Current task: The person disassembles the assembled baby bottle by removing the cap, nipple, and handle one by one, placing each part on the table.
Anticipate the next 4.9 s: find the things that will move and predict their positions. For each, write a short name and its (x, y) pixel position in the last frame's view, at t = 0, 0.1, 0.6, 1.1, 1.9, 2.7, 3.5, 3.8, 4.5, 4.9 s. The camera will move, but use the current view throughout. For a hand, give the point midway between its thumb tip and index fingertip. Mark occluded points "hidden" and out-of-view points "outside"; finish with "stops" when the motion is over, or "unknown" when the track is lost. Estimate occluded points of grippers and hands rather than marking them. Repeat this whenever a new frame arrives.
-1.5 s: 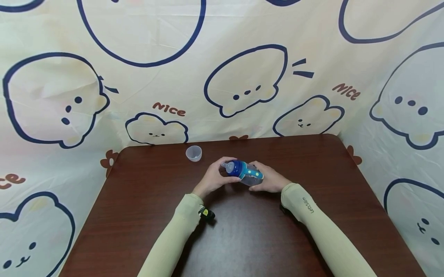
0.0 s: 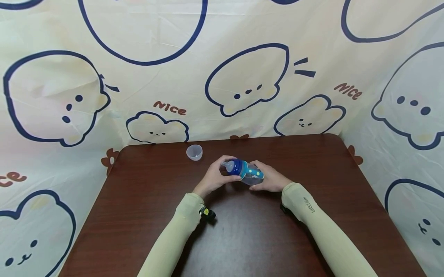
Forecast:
blue bottle collar with nipple and straw: (234, 167) (234, 167) (233, 166) (233, 167) (231, 165) (224, 161) (219, 155) (218, 152) (210, 150) (201, 152)
left hand: (234, 167) (234, 167) (233, 167) (233, 167) (231, 165) (224, 161) (218, 154) (218, 152) (209, 149) (201, 151)

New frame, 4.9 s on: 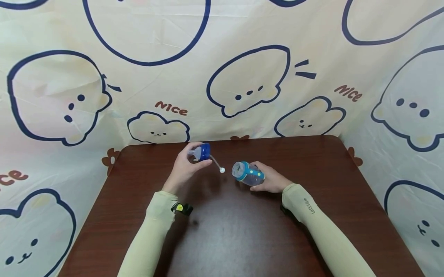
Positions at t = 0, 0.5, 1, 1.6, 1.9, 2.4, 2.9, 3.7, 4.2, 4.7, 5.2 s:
blue bottle collar with nipple and straw: (203, 152) (186, 153) (180, 154) (175, 156) (172, 157) (169, 160) stops
left hand: (202, 151) (186, 152) (179, 153) (174, 155) (170, 156) (168, 159) stops

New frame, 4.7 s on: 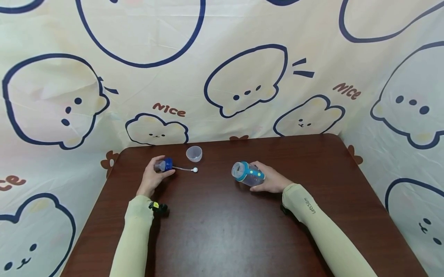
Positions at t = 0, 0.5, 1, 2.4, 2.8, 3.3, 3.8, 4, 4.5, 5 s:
left hand: (164, 162) (164, 161) (162, 161) (158, 166) (158, 166) (158, 167) (158, 167) (161, 163) (199, 160) (238, 172)

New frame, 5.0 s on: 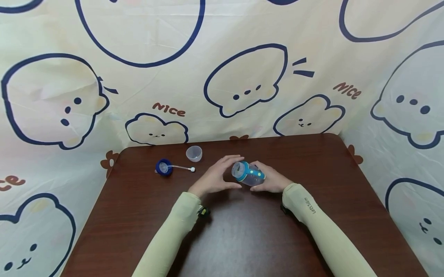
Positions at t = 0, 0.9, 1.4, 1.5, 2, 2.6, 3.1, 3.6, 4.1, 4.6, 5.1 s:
light blue dotted handle ring: (248, 171) (247, 170) (246, 169) (246, 169) (241, 166) (231, 161) (220, 156) (213, 154) (213, 160) (212, 165) (211, 167)
left hand: (238, 172) (242, 173) (241, 172) (241, 171) (236, 168) (226, 161) (216, 156) (208, 154) (208, 160) (208, 165) (208, 167)

